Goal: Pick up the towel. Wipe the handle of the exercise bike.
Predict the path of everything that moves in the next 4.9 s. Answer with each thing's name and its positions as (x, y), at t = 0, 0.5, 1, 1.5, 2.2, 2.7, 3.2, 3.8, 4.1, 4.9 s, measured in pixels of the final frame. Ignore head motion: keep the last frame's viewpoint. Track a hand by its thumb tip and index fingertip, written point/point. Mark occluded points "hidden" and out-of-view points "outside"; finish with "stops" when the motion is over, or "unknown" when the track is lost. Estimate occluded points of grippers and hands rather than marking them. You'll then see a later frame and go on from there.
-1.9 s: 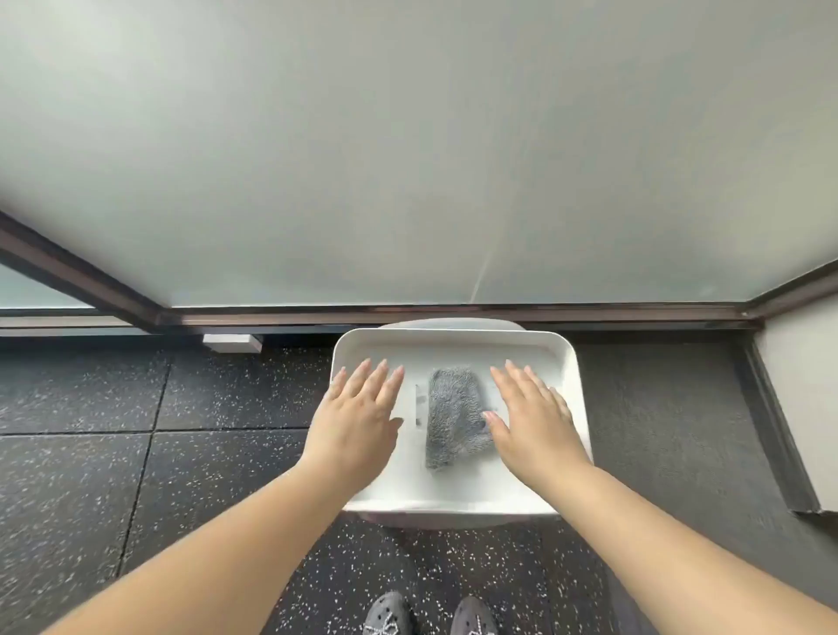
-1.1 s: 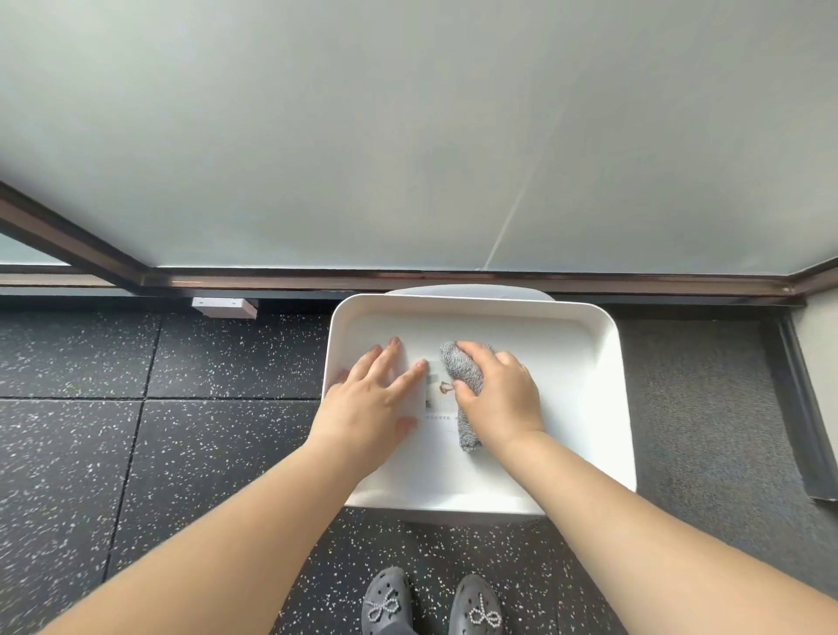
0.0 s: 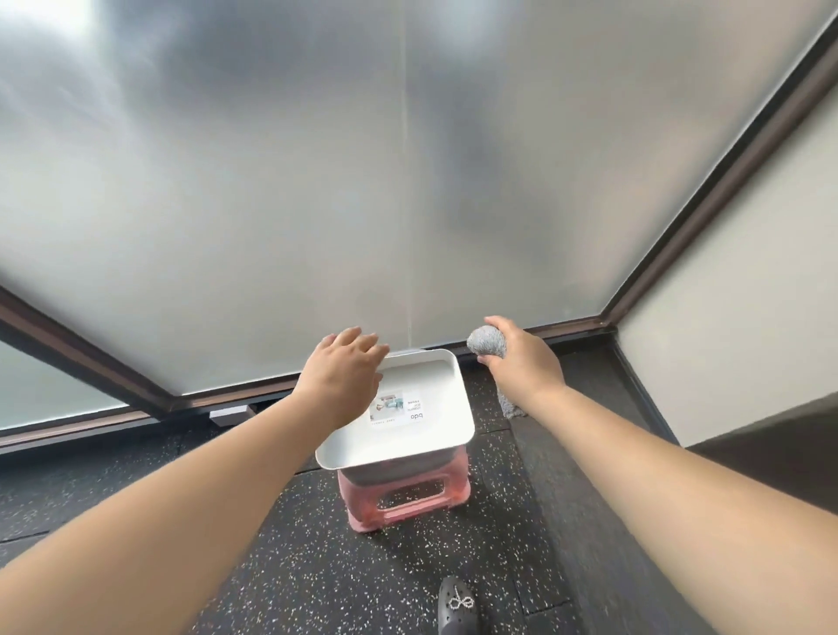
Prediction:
small gray towel: (492, 356) (678, 545) outside hidden hidden hidden hidden hidden hidden hidden
left hand: (383, 366)/(389, 339) (485, 455)/(498, 419) outside outside unknown
right hand: (483, 352)/(487, 318) (642, 470)/(668, 453) outside unknown

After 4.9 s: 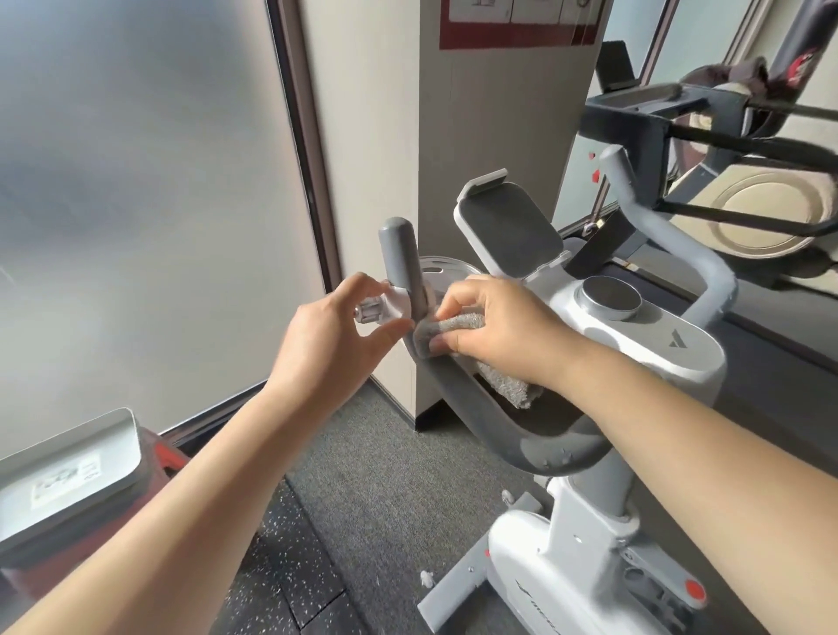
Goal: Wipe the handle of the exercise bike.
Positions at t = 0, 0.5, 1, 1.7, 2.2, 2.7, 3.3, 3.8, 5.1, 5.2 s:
small gray towel: (477, 351) (482, 346) (513, 384) (589, 443) (602, 447) (617, 434) (647, 392) (664, 382) (644, 385) (636, 395)
left hand: (412, 319)/(392, 292) (417, 327)/(395, 300) (429, 343)/(389, 299) (452, 392)/(445, 352) (463, 397)/(465, 354) (486, 404)/(467, 352) (567, 451)/(523, 393) (564, 449)/(523, 398) (559, 458)/(517, 405) (560, 458)/(516, 407)
right hand: (422, 346)/(437, 328) (430, 357)/(448, 336) (460, 397)/(469, 373) (539, 466)/(542, 445) (571, 482)/(565, 469) (599, 469)/(581, 457) (636, 412)/(612, 390) (652, 393)/(627, 374) (588, 390)/(582, 395) (578, 400)/(573, 404)

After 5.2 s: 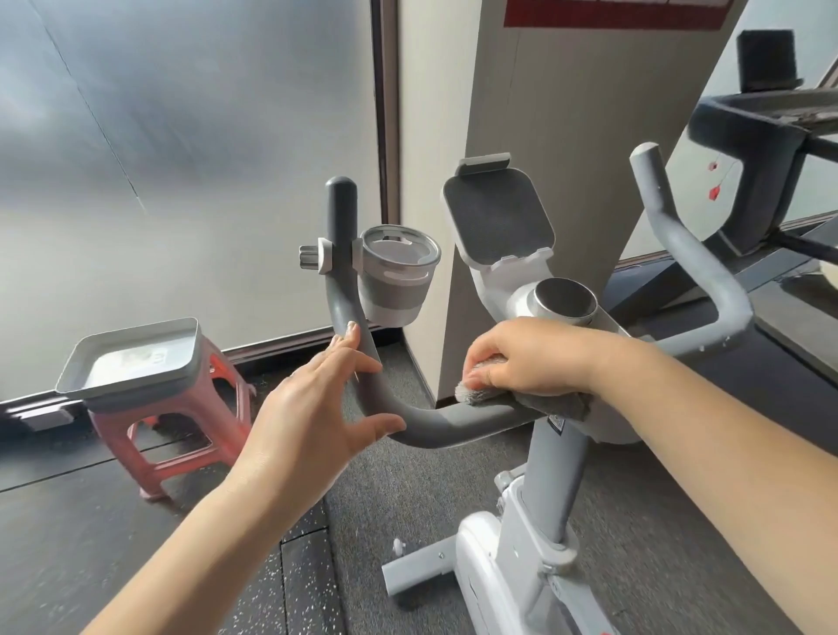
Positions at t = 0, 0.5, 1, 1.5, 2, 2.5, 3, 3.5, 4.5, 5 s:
small gray towel: (524, 398) (443, 400) (403, 353) (395, 339) (409, 337) (388, 245) (396, 256) (387, 203) (294, 233) (308, 214)
left hand: (403, 426)/(382, 368) (388, 416)/(362, 352) (387, 409)/(353, 337) (388, 405)/(347, 319) (383, 408)/(358, 352) (370, 310)/(333, 201) (371, 305)/(337, 204) (372, 303)/(337, 203) (278, 184)/(263, 186) (313, 208)/(319, 196)
right hand: (459, 385)/(460, 389) (384, 363)/(387, 372) (356, 312)/(373, 311) (357, 297)/(377, 295) (369, 301)/(385, 297) (356, 206)/(374, 205) (363, 228)/(375, 220) (354, 172)/(330, 163) (331, 218)/(329, 193) (339, 245)/(350, 183)

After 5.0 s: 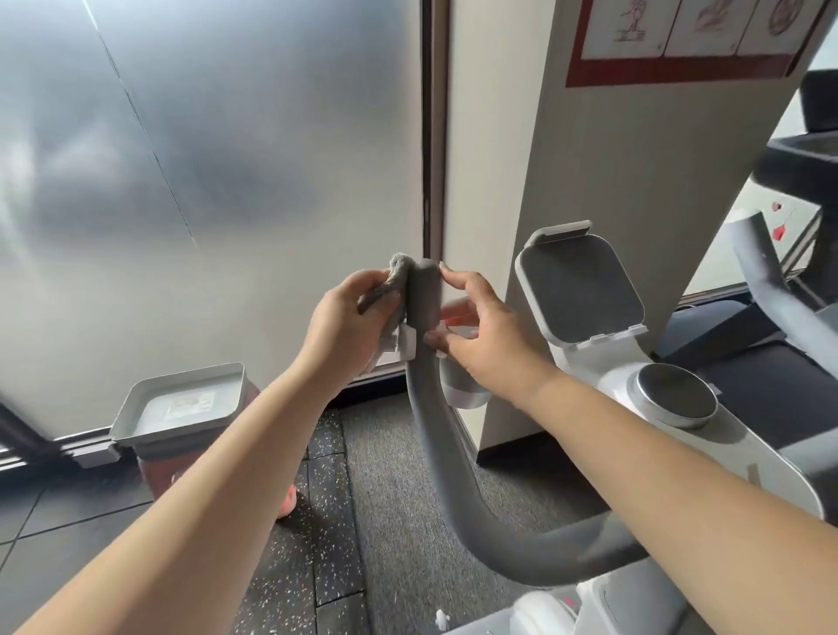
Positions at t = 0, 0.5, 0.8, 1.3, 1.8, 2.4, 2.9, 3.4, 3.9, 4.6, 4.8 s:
small gray towel: (389, 299) (392, 316) (368, 399) (391, 414) (400, 448) (432, 538) outside (679, 623) outside (627, 573) (683, 544)
left hand: (395, 292)/(401, 279) (394, 316)/(406, 303) (385, 403)/(379, 372) (393, 409)/(395, 384) (402, 440)/(410, 412) (422, 504)/(430, 457) (534, 612)/(554, 580) (656, 576)/(662, 553) (631, 591)/(655, 584) outside/(640, 572) (694, 606)/(696, 537)
right hand: (423, 332)/(434, 266) (426, 338)/(436, 267) (434, 365)/(438, 278) (432, 392)/(438, 302) (435, 395)/(441, 312) (494, 425)/(464, 370) (647, 487)/(609, 493) (661, 497)/(629, 498) (665, 497)/(628, 498) (662, 495)/(627, 496) (686, 496)/(635, 499)

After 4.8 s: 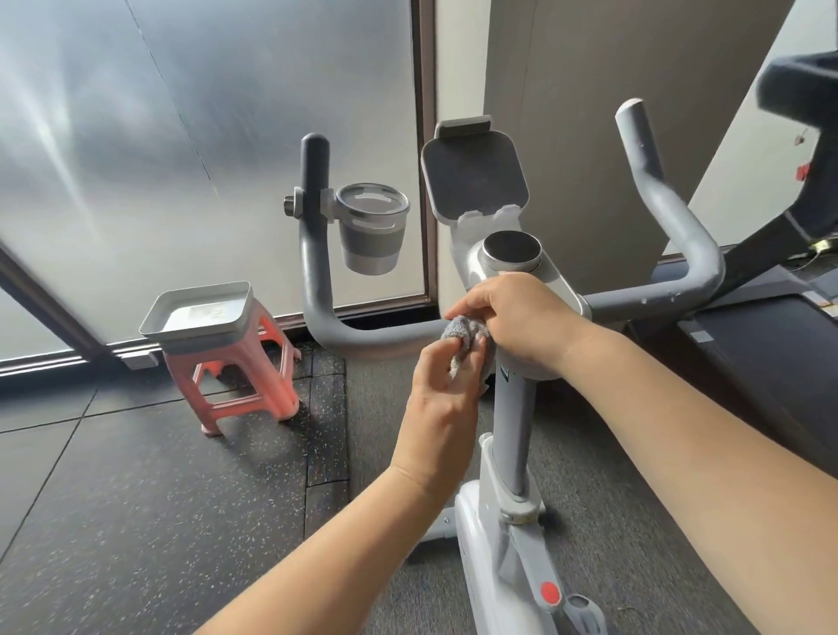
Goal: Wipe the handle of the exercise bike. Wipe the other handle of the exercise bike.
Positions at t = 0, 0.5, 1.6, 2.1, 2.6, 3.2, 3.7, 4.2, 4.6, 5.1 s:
small gray towel: (463, 338) (374, 354) (140, 526) (114, 599) outside outside hidden hidden hidden hidden
left hand: (466, 381)/(472, 332) (346, 390)/(366, 346) (129, 556)/(146, 512) (116, 624)/(113, 548) outside outside unknown
right hand: (483, 312)/(446, 315) (492, 312)/(445, 310) (146, 509)/(165, 489) (135, 614)/(168, 558) outside outside unknown

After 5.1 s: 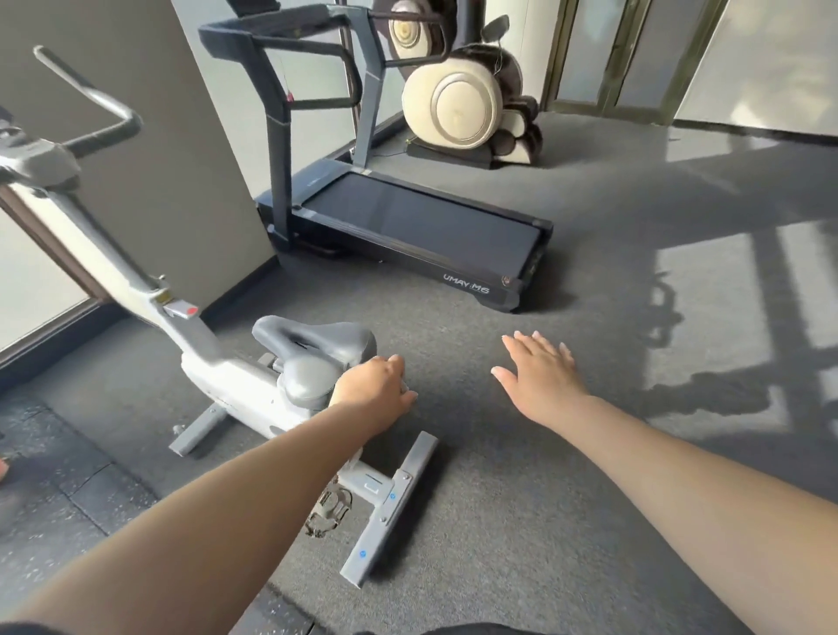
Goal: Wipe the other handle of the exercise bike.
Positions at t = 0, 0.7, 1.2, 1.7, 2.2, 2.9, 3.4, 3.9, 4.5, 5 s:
small gray towel: hidden hidden hidden (332, 190) (297, 143) (171, 115) (83, 74) (52, 51) (75, 62) (81, 70)
left hand: (413, 386)/(396, 374) (436, 272)/(420, 270) (379, 223)/(367, 221) (341, 200)/(325, 187) (299, 142)/(295, 148) (175, 113)/(167, 113) (86, 71)/(72, 65) (60, 63)/(50, 47) (73, 64)/(74, 59) (76, 72)/(78, 65)
right hand: (497, 364)/(508, 332) (504, 230)/(504, 212) (436, 181)/(432, 170) (386, 154)/(382, 153) (343, 132)/(333, 127) (228, 116)/(215, 106) (136, 100)/(112, 81) (82, 67)/(39, 47) (86, 68)/(41, 44) (76, 67)/(41, 45)

